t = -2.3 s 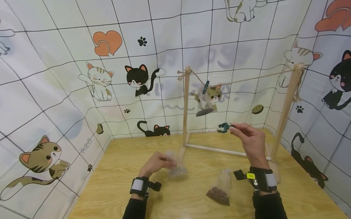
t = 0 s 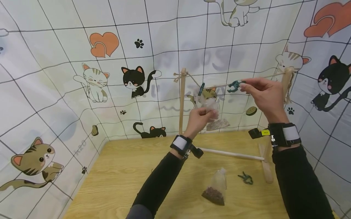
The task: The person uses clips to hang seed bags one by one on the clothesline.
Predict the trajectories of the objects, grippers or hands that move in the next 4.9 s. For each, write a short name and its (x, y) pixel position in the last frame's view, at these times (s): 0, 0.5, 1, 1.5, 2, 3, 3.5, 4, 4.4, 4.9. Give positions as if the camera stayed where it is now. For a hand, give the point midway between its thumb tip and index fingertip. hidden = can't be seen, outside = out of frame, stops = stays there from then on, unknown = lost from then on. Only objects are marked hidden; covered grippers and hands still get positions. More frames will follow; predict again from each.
mesh bag of pale seeds: (216, 119) (221, 110) (223, 108) (224, 107) (223, 107) (223, 110) stops
teal clip: (234, 86) (230, 81) (227, 84) (225, 88) (224, 88) (225, 91) stops
left hand: (219, 112) (223, 104) (224, 102) (225, 98) (225, 99) (224, 99) (219, 103) (206, 103) (189, 98) (184, 97)
right hand: (245, 83) (240, 77) (235, 79) (232, 82) (228, 83) (227, 89) (230, 92) (234, 95) (236, 100) (239, 110)

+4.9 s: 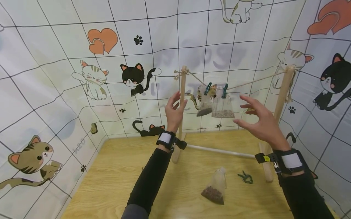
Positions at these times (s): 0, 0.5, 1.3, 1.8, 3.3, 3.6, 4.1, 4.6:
teal clip: (246, 178) (246, 178) (246, 178) (246, 178) (245, 180) (246, 181) (244, 179) (240, 171)
right hand: (240, 109) (243, 121) (242, 141) (239, 159) (240, 176) (242, 177) (240, 175) (235, 167)

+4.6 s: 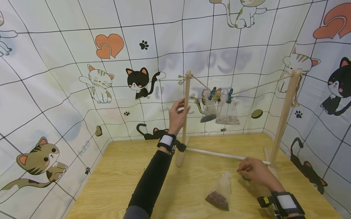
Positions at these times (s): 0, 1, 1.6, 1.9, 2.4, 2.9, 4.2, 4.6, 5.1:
teal clip: (245, 176) (227, 163) (214, 154) (210, 152) (207, 153) (207, 151) (197, 148) (192, 146) (181, 142)
left hand: (189, 102) (186, 118) (202, 139) (206, 143) (205, 146) (205, 147) (196, 144) (190, 142) (178, 138)
right hand: (240, 172) (223, 160) (213, 153) (209, 153) (206, 152) (205, 151) (208, 147) (213, 144) (216, 145)

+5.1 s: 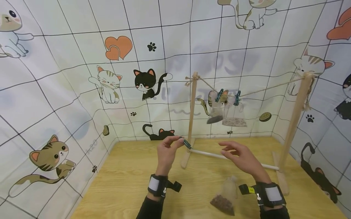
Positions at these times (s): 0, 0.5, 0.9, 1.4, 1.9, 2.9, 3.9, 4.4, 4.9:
teal clip: (187, 144) (183, 142) (182, 142) (181, 141) (181, 141) (181, 141) (182, 143) (185, 143) (193, 137)
mesh bag of dark red seeds: (225, 198) (225, 198) (225, 198) (225, 199) (225, 199) (223, 197) (230, 176) (237, 162) (248, 153)
left hand: (184, 139) (180, 138) (179, 137) (178, 137) (179, 137) (178, 137) (179, 137) (183, 138) (191, 132)
right hand: (222, 148) (224, 160) (229, 171) (231, 186) (234, 193) (234, 194) (235, 169) (247, 159) (256, 147)

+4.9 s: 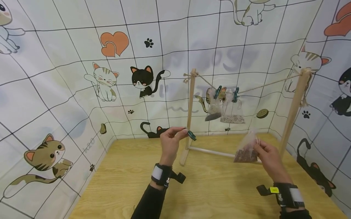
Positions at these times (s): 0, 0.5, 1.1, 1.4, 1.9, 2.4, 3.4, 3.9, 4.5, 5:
teal clip: (191, 135) (201, 129) (213, 115) (218, 108) (231, 93) (241, 86) (258, 83) (260, 86) stops
mesh bag of dark red seeds: (247, 150) (253, 140) (258, 132) (258, 129) (258, 122) (259, 116) (259, 109) (259, 109) (257, 110) (255, 108)
left hand: (189, 130) (198, 123) (210, 107) (215, 100) (228, 84) (241, 76) (261, 73) (262, 77) stops
right hand: (254, 143) (261, 137) (266, 126) (266, 122) (265, 116) (265, 110) (265, 101) (265, 101) (262, 101) (260, 100)

